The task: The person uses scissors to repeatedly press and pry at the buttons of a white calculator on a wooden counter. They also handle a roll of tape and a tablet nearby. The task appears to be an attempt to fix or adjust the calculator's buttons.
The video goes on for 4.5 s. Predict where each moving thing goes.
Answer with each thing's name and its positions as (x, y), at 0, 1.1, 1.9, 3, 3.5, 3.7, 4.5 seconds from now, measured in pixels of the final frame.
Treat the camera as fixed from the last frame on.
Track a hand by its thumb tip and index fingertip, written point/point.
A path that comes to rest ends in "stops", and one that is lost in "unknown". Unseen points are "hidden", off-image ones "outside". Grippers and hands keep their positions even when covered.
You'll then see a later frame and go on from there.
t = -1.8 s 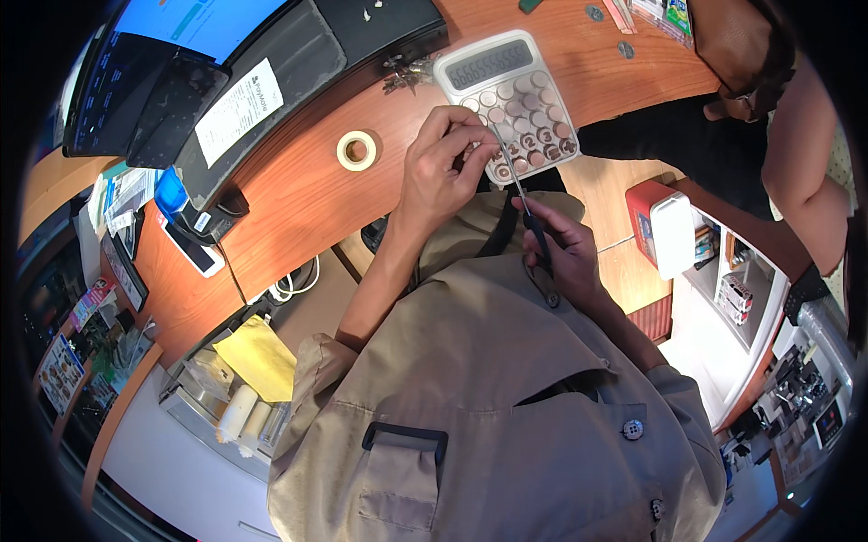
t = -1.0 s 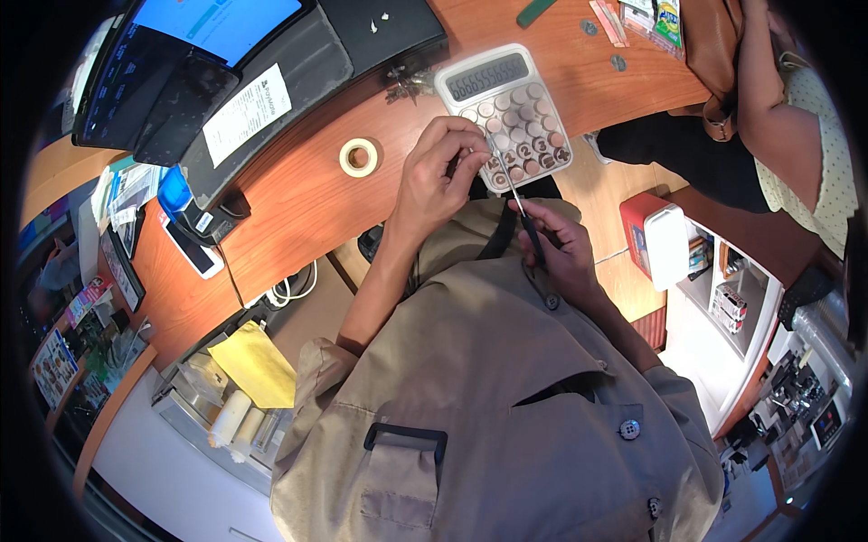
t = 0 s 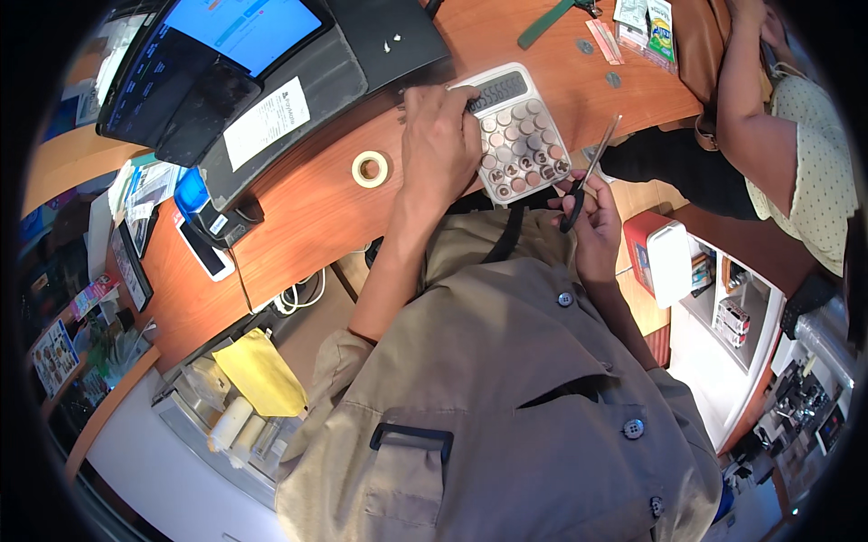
black-handled scissors: (585, 180) (578, 228) (554, 228) (554, 216) (569, 207) (556, 214) (514, 228)
left hand: (466, 113)/(473, 96) (496, 186)/(530, 152) (500, 180)/(531, 149) (497, 180)/(528, 150) (495, 167)/(511, 149) (475, 154)/(482, 166) (461, 183)/(449, 157)
right hand: (565, 198)/(571, 173) (583, 243)/(566, 223) (547, 249)/(546, 217) (549, 236)/(545, 207) (575, 246)/(557, 204) (586, 253)/(541, 217) (538, 256)/(505, 235)

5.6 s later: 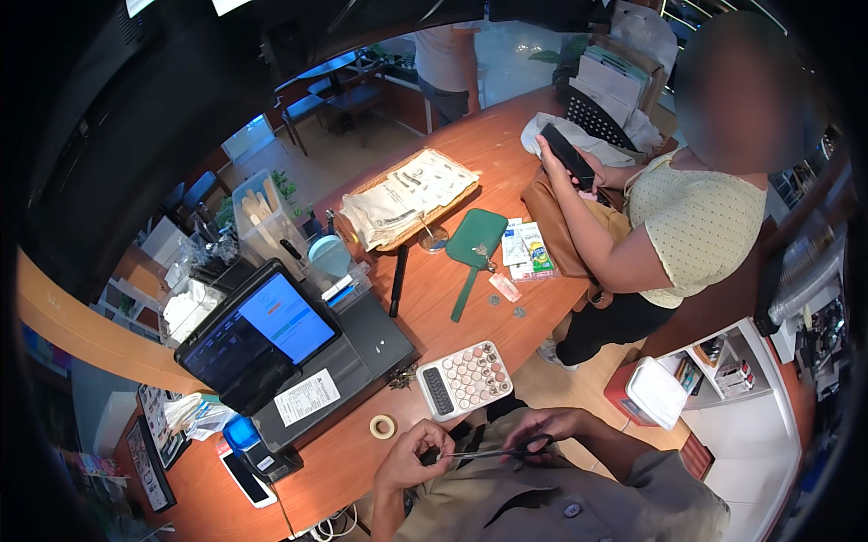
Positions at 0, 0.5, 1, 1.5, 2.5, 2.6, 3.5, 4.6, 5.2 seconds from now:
black-handled scissors: (505, 451) (508, 452) (513, 445) (512, 435) (498, 444) (496, 443) (494, 357) (507, 331) (509, 321)
left hand: (451, 462)/(436, 445) (452, 470)/(441, 447) (451, 464)/(440, 439) (450, 444)/(430, 418) (430, 457)/(413, 452) (425, 458)/(406, 451) (435, 415)/(420, 413) (455, 401)/(439, 394) (451, 405)/(447, 395)
right hand: (531, 454)/(501, 461) (533, 451)/(503, 462) (540, 443)/(509, 457) (533, 437)/(503, 447) (514, 446)/(489, 459) (512, 447)/(486, 459) (507, 384)/(488, 363) (514, 355)/(511, 335) (512, 340)/(514, 323)

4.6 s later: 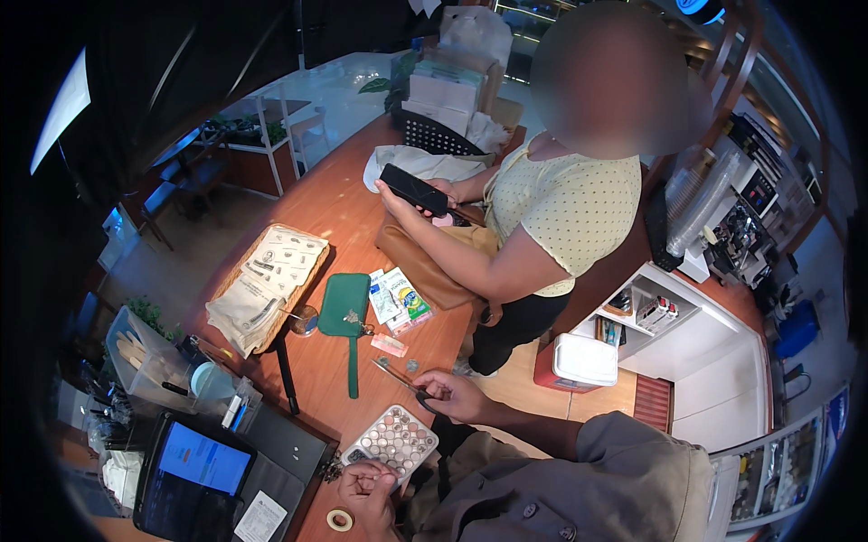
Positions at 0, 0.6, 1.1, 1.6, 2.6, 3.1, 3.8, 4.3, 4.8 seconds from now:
small scrap of tape: hidden hidden hidden hidden (335, 463) (337, 466) (303, 438) (300, 434) (296, 426)
left hand: (389, 474)/(372, 473) (388, 477)/(380, 470) (385, 467)/(378, 458) (398, 466)/(384, 443) (326, 489)/(331, 476) (333, 476)/(304, 463) (275, 493)/(269, 489) (296, 471)/(269, 461) (289, 466)/(273, 457)
right hand: (426, 403)/(415, 386) (418, 390)/(413, 372) (408, 400)/(399, 387) (407, 470)/(395, 466) (344, 469)/(335, 467) (350, 484)/(339, 474) (294, 439)/(293, 435) (297, 438)/(284, 433) (292, 430)/(280, 431)

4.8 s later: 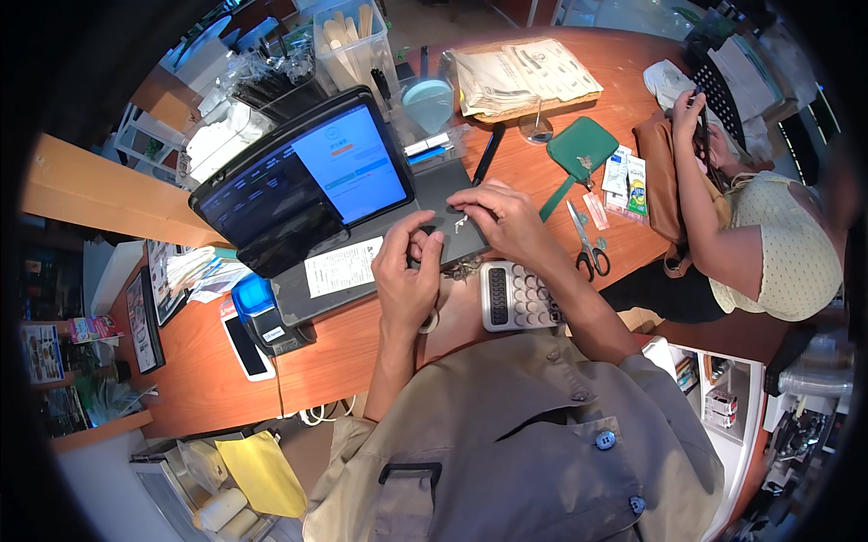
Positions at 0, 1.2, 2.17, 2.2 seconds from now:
black-handled scissors: (587, 245) (587, 330) (578, 346) (578, 347)
left hand: (435, 236)/(429, 216) (522, 334)/(539, 311) stops
right hand: (468, 207)/(455, 198) (599, 351)/(585, 326) (584, 358)/(571, 343) (583, 358)/(571, 343)

